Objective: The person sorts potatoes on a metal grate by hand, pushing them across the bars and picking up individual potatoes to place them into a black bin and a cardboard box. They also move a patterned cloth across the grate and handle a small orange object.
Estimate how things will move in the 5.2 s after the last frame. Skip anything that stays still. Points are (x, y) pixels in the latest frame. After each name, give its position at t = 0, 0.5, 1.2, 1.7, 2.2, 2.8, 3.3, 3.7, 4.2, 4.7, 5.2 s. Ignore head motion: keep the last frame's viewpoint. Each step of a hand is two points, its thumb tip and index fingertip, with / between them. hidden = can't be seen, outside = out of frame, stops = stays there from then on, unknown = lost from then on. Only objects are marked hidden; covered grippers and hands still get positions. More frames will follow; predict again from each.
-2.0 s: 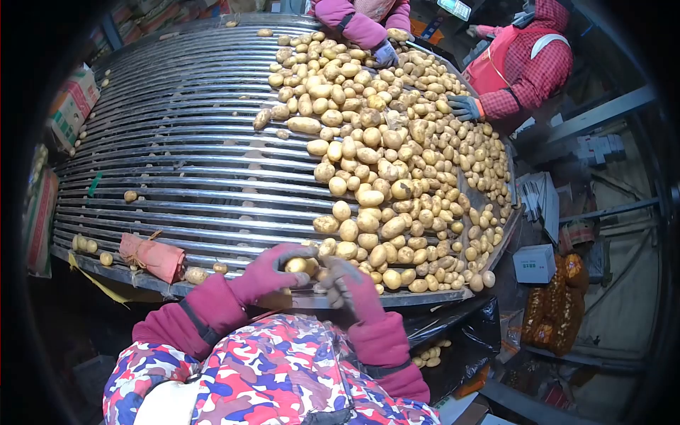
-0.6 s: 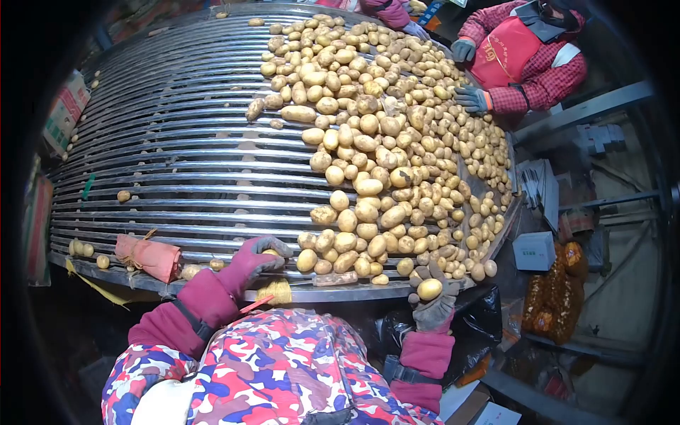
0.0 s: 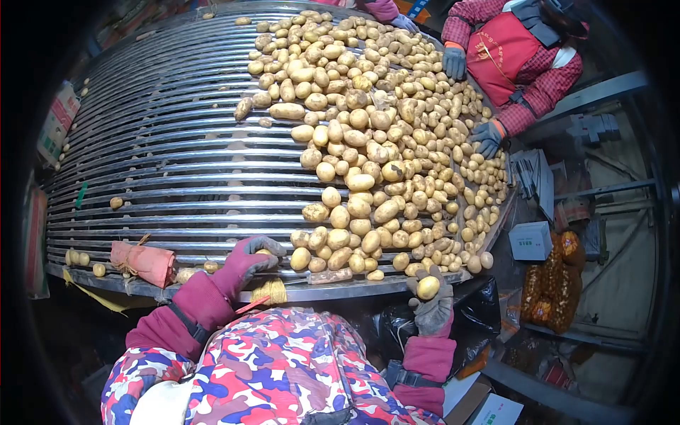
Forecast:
small oval yellow potato: (262, 254) (258, 281) (175, 250) (179, 247) (216, 231) (251, 189) (252, 192) (254, 194) (249, 191) (241, 189) (242, 187)
round yellow potato: (427, 287) (280, 263) (178, 224) (182, 225) (225, 207) (265, 169) (266, 173) (268, 174) (263, 171) (245, 168) (251, 167)
left hand: (272, 260)/(280, 251) (270, 264)/(293, 241) (164, 223)/(182, 204) (169, 225)/(183, 209) (213, 202)/(230, 193) (255, 158)/(272, 161) (260, 165)/(275, 165) (262, 165)/(276, 167) (254, 164)/(271, 159) (229, 155)/(257, 152) (231, 154)/(270, 158)
right hand: (451, 284)/(433, 268) (339, 264)/(339, 241) (338, 285)/(353, 264) (314, 294)/(319, 275) (305, 240)/(311, 217) (398, 216)/(409, 197) (354, 157)/(360, 138) (359, 112)/(362, 96) (373, 143)/(381, 130) (241, 179)/(241, 143) (292, 127)/(288, 104)

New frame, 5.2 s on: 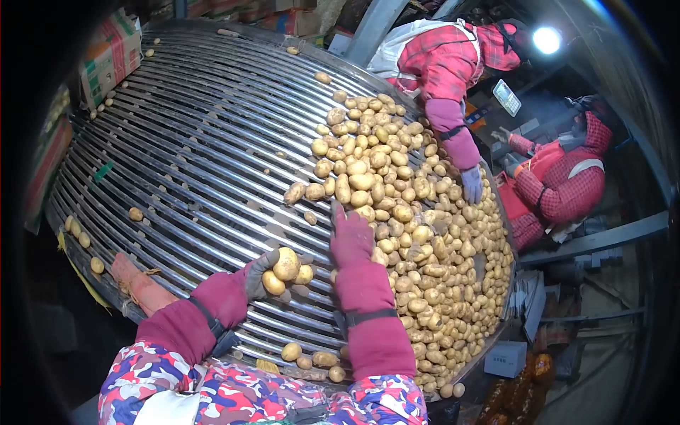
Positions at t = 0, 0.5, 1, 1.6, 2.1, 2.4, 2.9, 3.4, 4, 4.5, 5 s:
small oval yellow potato: (273, 283) (274, 283) (275, 283) (276, 282) (277, 282) (293, 314) outside hidden hidden hidden hidden
round yellow potato: (287, 266) (287, 267) (288, 267) (290, 265) (292, 265) (313, 300) outside hidden hidden hidden hidden
small yellow potato: (303, 274) (304, 275) (304, 276) (305, 275) (308, 279) (323, 313) hidden hidden hidden hidden hidden
long pale potato: hidden hidden (383, 213) (364, 278) (357, 423) outside outside outside outside hidden hidden
small tan potato: hidden hidden hidden hidden (345, 409) outside outside hidden hidden hidden hidden
left hand: (273, 249)/(307, 260) (276, 248)/(306, 260) (278, 249)/(307, 261) (279, 247)/(309, 262) (282, 248)/(310, 263) (315, 288)/(335, 298) outside outside (350, 391)/(361, 382) (321, 363)/(333, 351) (299, 381)/(311, 371)
right hand: (335, 232)/(339, 208) (384, 284)/(399, 260) (377, 222)/(392, 211) (351, 286)/(374, 268) (367, 422)/(356, 403) outside outside outside outside (405, 413)/(414, 406) (386, 385)/(393, 382)

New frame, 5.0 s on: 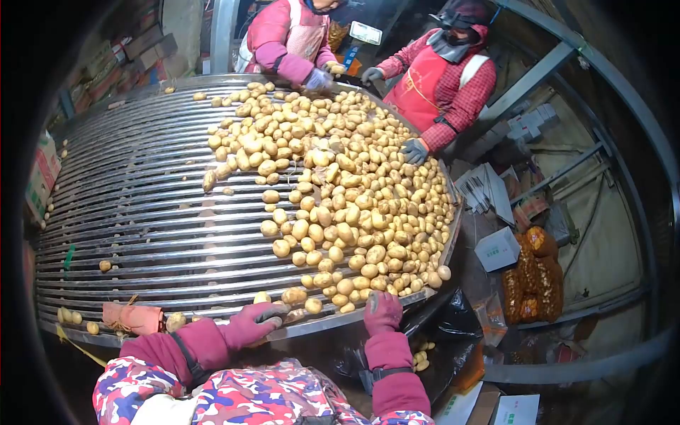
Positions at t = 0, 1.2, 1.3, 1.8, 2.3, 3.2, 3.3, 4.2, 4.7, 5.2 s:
blemished yellow potato: hidden hidden hidden (287, 258) (276, 271) stops
oval tan potato: hidden hidden hidden hidden hidden hidden hidden hidden (361, 202) (336, 222)
left hand: (277, 324)/(284, 310) (271, 298)/(278, 291) (269, 277)/(281, 275) (273, 251)/(286, 244) (267, 258)/(282, 255) stops
right hand: (368, 299)/(374, 294) (362, 237)/(372, 213) (357, 230)/(367, 206) (308, 261)/(308, 232) (317, 250)/(323, 222) (314, 233)/(308, 208) (313, 249)/(304, 226) (341, 199)/(354, 186) (360, 192)/(353, 187) (335, 226)/(333, 216)

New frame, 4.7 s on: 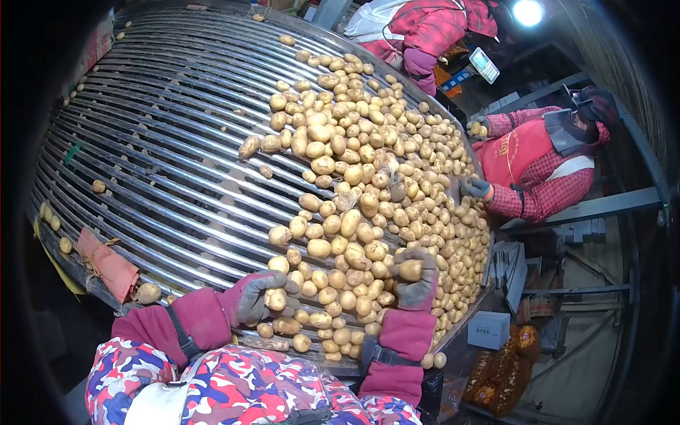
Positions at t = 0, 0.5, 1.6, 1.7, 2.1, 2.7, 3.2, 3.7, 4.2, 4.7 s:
blemished yellow potato: (275, 300) (275, 299) (274, 298) (272, 298) (269, 312) (269, 312) (269, 312) (269, 312) (269, 312) hidden
oval tan potato: (409, 270) (370, 273) hidden hidden (421, 303) (414, 386) outside outside outside outside
long spotted potato: hidden hidden (367, 205) (378, 207) (419, 279) (429, 380) outside outside hidden hidden
left hand: (280, 278)/(293, 288) (280, 278)/(294, 289) (280, 277)/(291, 288) (279, 277)/(288, 284) (275, 281)/(279, 273) (269, 265)/(272, 261) (266, 257)/(270, 253) (264, 245)/(264, 240) (262, 240)/(262, 231) outside
right hand: (415, 260)/(409, 248) (367, 279)/(370, 264) (363, 208)/(368, 201) (378, 207)/(375, 203) (454, 304)/(445, 272) (431, 389)/(437, 374) outside/(410, 423) outside outside (326, 407)/(349, 386)

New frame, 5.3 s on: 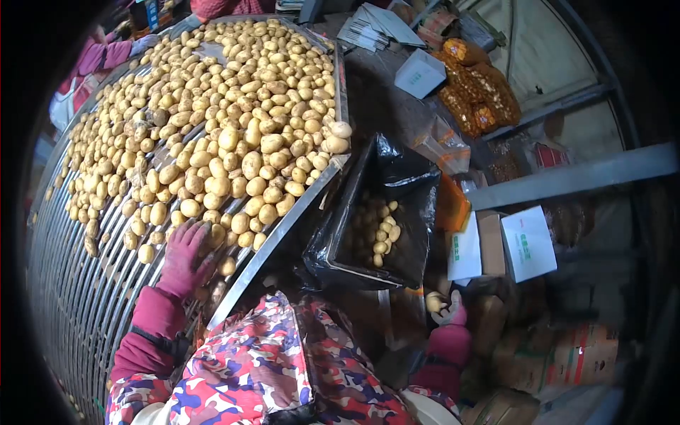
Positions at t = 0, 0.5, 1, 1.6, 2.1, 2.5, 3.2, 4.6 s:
oval yellow potato: hidden hidden hidden hidden hidden (249, 152) (337, 194) hidden
round yellow potato: hidden hidden (228, 128) (242, 143) (256, 157) (269, 169) (334, 221) hidden
left hand: (208, 260)/(204, 225) (211, 255)/(205, 223) (217, 255)/(210, 219) (217, 256)/(212, 217) (215, 251)/(210, 219) (217, 251)/(211, 219) (215, 251)/(209, 218) (220, 249)/(214, 209)
right hand: (457, 291)/(456, 294) (336, 162)/(337, 146) (220, 135)/(220, 120) (249, 172)/(249, 161) (242, 165)/(254, 151) (265, 140)/(252, 151) (346, 204)/(345, 179) (288, 172)/(291, 139)

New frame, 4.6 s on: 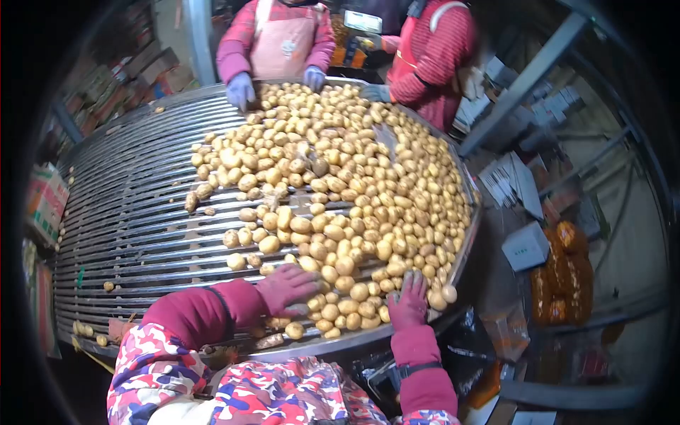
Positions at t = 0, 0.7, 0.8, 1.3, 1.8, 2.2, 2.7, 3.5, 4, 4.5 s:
oval golden potato: hidden hidden hidden hidden hidden hidden hidden (341, 245) (250, 291) (237, 307)
left hand: (301, 315)/(319, 285) (224, 190)/(215, 167) (214, 183)/(200, 164) (322, 199)/(345, 164) (341, 254)/(357, 235) (241, 185)/(248, 166) (306, 284)/(327, 262) (346, 259)/(347, 245) (243, 288)/(260, 278) (235, 306)/(248, 296)
right hand: (389, 295)/(408, 272) (394, 298)/(410, 275) (394, 299)/(411, 277) (392, 299)/(412, 277) (393, 299)/(410, 275) (395, 299)/(411, 276) (394, 298)/(411, 274) (393, 297)/(410, 276) (397, 292)/(414, 271) (350, 296)/(361, 277)

